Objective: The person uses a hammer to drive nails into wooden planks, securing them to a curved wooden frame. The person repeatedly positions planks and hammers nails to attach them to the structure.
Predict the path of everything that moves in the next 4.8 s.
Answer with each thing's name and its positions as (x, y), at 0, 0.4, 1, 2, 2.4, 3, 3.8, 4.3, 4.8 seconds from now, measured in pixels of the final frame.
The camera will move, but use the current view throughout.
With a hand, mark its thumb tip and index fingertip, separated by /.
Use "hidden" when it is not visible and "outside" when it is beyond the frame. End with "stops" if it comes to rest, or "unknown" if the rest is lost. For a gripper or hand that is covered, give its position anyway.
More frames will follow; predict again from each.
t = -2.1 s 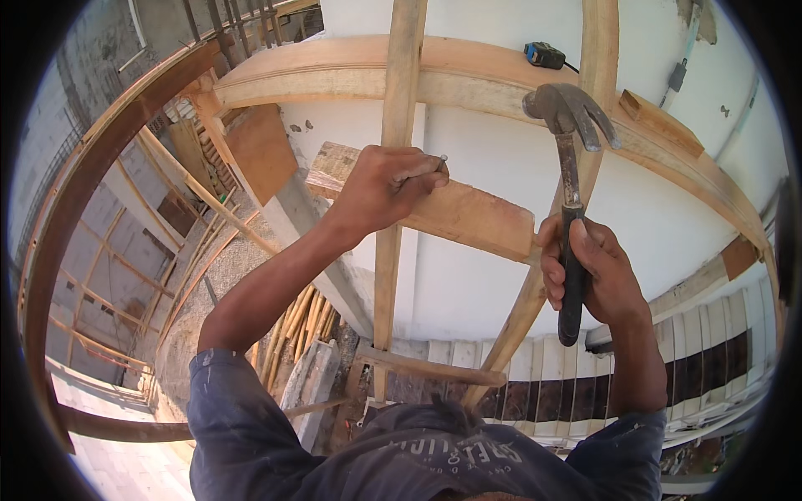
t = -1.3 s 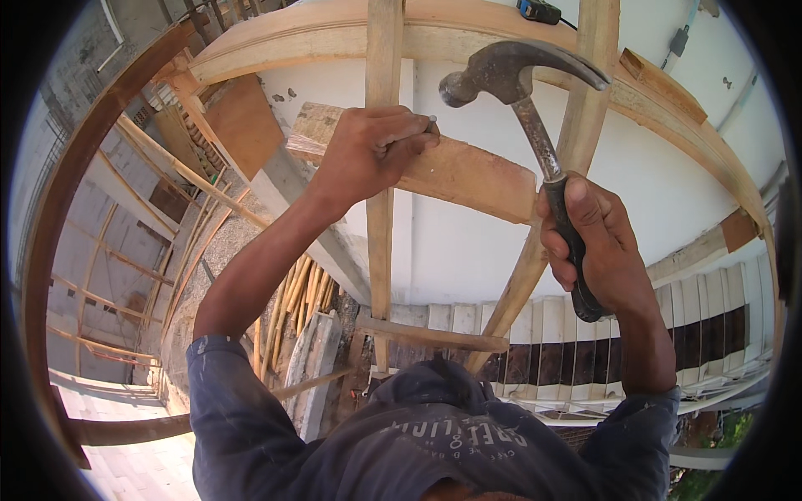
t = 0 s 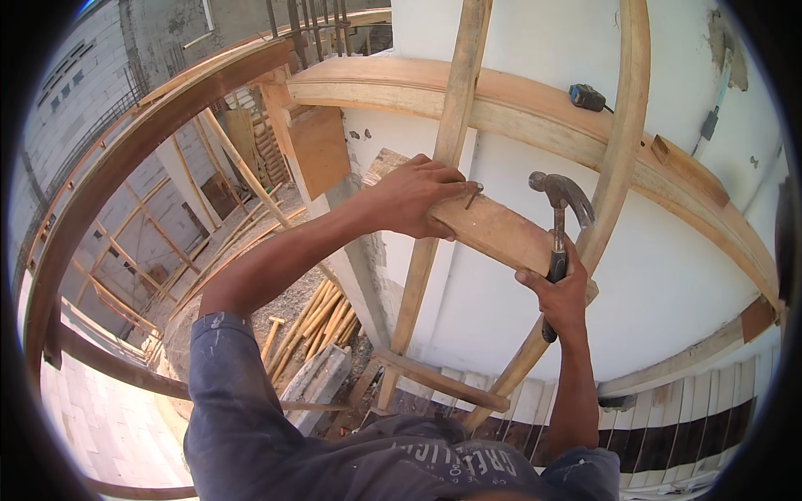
claw hammer with black grip: (559, 225) (565, 225) (617, 264) (605, 253) (615, 263) (631, 271) (635, 294) (632, 326) (571, 316)
short wooden block: (470, 219) (471, 214) (495, 160) (712, 109) (646, 170) (408, 317) (456, 296) (582, 213) (574, 200)
steel nail: (474, 197) (477, 198) (443, 144) hidden hidden (354, 309) (520, 240) (568, 216) (567, 208)
left hand: (444, 238)/(476, 189) (449, 233)/(478, 183) (458, 185)/(475, 123) (700, 112)/(725, 101) (711, 130)/(729, 85) (392, 358)/(378, 313) (505, 304)/(497, 279) (566, 217)/(577, 198) (563, 205)/(577, 188)
right hand: (515, 271)/(545, 231) (518, 267)/(551, 231) (578, 272)/(583, 266) (577, 269)/(584, 274) (579, 272)/(590, 272) (594, 270)/(597, 281) (597, 276)/(601, 287) (603, 316)/(600, 319) (551, 309)/(549, 317)

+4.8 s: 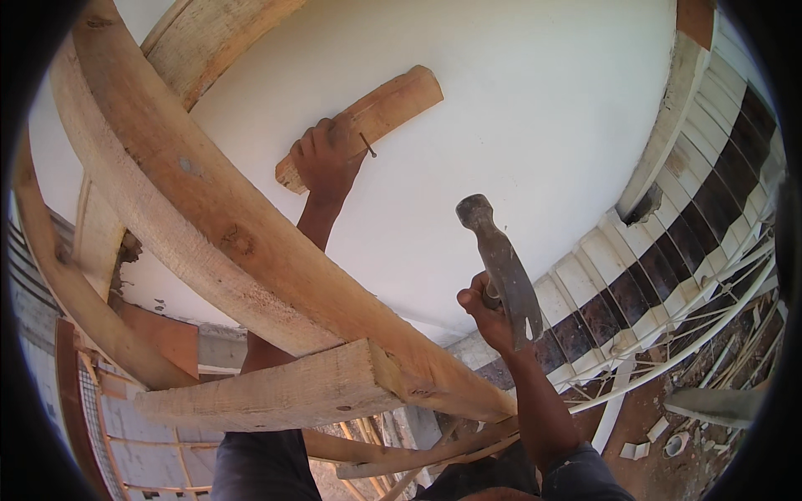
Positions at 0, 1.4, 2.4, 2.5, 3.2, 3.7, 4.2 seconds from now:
claw hammer with black grip: (504, 269) (427, 215) (482, 292) (401, 204) (385, 200) (387, 196) (475, 249)
right hand: (463, 296)/(475, 302) (408, 241)/(411, 249) (421, 227)/(429, 247) (400, 226)/(416, 244) (398, 228)/(406, 232) (395, 220)/(401, 230) (431, 250)/(438, 264)

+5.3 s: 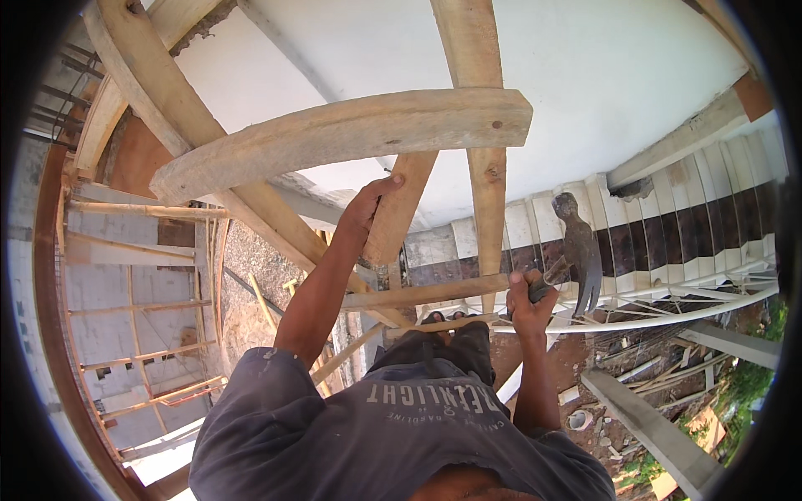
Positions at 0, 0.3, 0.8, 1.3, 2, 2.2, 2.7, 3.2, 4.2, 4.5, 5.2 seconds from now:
claw hammer with black grip: (570, 257) (568, 248) (555, 145) (517, 64) (467, 40) (509, 103) (570, 267) (618, 242) (335, 23) (333, 25) outside
short wooden block: (401, 200) (430, 107) outside outside outside outside (449, 104) (393, 249) (220, 291) (191, 273) (201, 169)
left hand: (399, 179)/(411, 185) (426, 149)/(412, 125) outside outside outside outside (416, 113)/(426, 123) (371, 240)/(397, 246) (195, 307)/(229, 259) (183, 296)/(197, 259) (193, 133)/(195, 133)
right hand: (513, 276)/(517, 296) (524, 261)/(529, 282) (518, 153)/(518, 166) (481, 46)/(489, 73) (460, 56)/(467, 76) (472, 90)/(472, 102) (526, 280)/(523, 295) (572, 254)/(564, 266) (336, 92)/(391, 94) (335, 93)/(393, 99) (380, 48)/(418, 59)

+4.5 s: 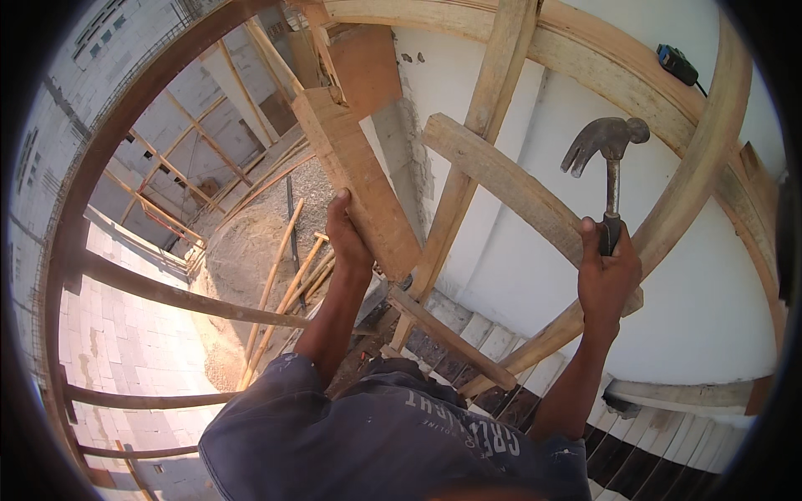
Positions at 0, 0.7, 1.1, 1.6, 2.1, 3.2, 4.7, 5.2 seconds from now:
claw hammer with black grip: (613, 178) (649, 196) (659, 217) (663, 214) (703, 222) (658, 217) (635, 95) (486, 134)
short wooden block: (358, 182) (415, 121) (465, 68) (476, 68) (474, 75) (501, 57) (519, 31) (489, 55)
left hand: (339, 189)/(367, 177) (445, 100)/(436, 96) (463, 53)/(466, 40) (455, 53)/(460, 38) (462, 58)/(452, 53) (491, 45)/(482, 37) (523, 40)/(493, 32) (483, 36)/(475, 35)
right hand: (588, 215)/(595, 238) (620, 217)/(622, 233) (622, 230)/(625, 247) (628, 235)/(633, 246) (664, 250)/(682, 258) (623, 233)/(627, 249) (649, 147)/(645, 161) (501, 157)/(534, 134)

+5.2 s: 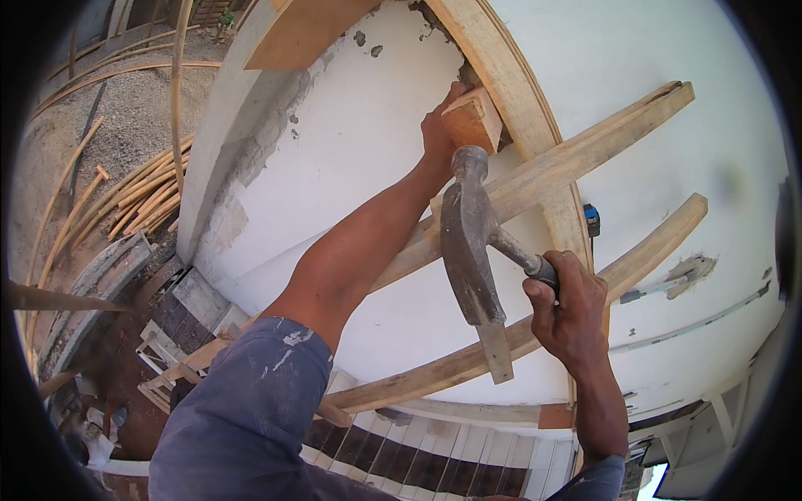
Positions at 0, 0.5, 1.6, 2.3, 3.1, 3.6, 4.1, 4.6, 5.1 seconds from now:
claw hammer with black grip: (491, 238) (501, 205) (537, 214) (579, 303) (569, 316) (406, 375) (401, 268) (459, 147) (456, 148)
short wooden block: (474, 120) (477, 117) (471, 115) (470, 115) (478, 131) (477, 126) (477, 135) (478, 128) (487, 144)
left hand: (488, 104)/(477, 93) (488, 128)/(469, 98) (477, 126)/(476, 132) (481, 119)/(462, 118) (472, 118)/(459, 109) (470, 111)/(474, 93) (475, 109)/(485, 94) (478, 114)/(480, 91) (470, 135)/(513, 115)
right hand: (517, 282)/(542, 270) (532, 235)/(560, 238) (537, 240)/(555, 243) (566, 329)/(535, 331) (549, 344)/(515, 340) (390, 396)/(370, 397) (393, 286)/(364, 278) (431, 187)/(417, 164) (425, 191)/(413, 162)

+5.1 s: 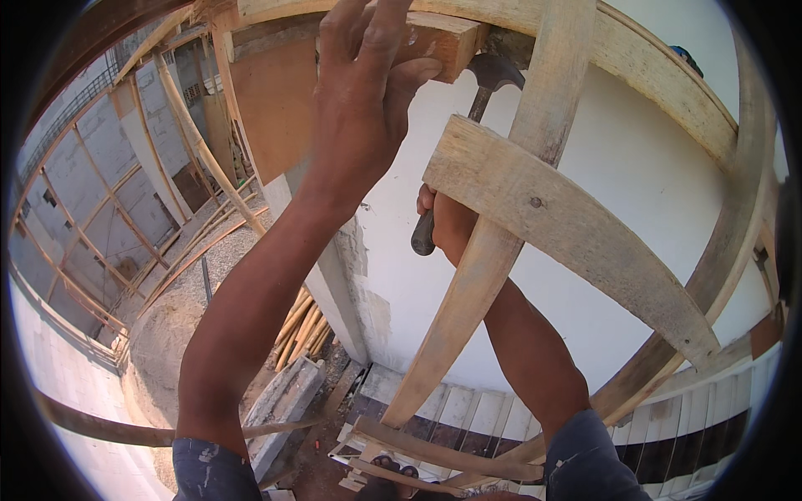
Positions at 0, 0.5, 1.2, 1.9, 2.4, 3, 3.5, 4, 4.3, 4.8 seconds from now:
claw hammer with black grip: (481, 100) (472, 113) (470, 166) (442, 137) (499, 120) (478, 174) (510, 157) (494, 155) (455, 226) (407, 211)
short wooden block: (445, 45) (444, 62) (469, 46) (454, 44) hidden hidden hidden (445, 56) (463, 31) (444, 53)
left hand: (424, 59)/outside (401, 76)/(456, 20) (425, 39)/(439, 12) (423, 56)/(448, 24) (439, 51)/(450, 28) (449, 25)/(450, 14) (444, 28)/(459, 12) (446, 26)/(459, 10) (440, 38)/outside (399, 67)/(429, 32)
right hand: (492, 172)/(453, 151) (491, 171)/(459, 144) (490, 195)/(512, 194) (528, 158)/(543, 142) (566, 124)/(552, 99) (573, 144)/(539, 137) (563, 156)/(564, 131) (541, 166)/(540, 140) (495, 214)/(504, 194) (492, 225)/(519, 214)

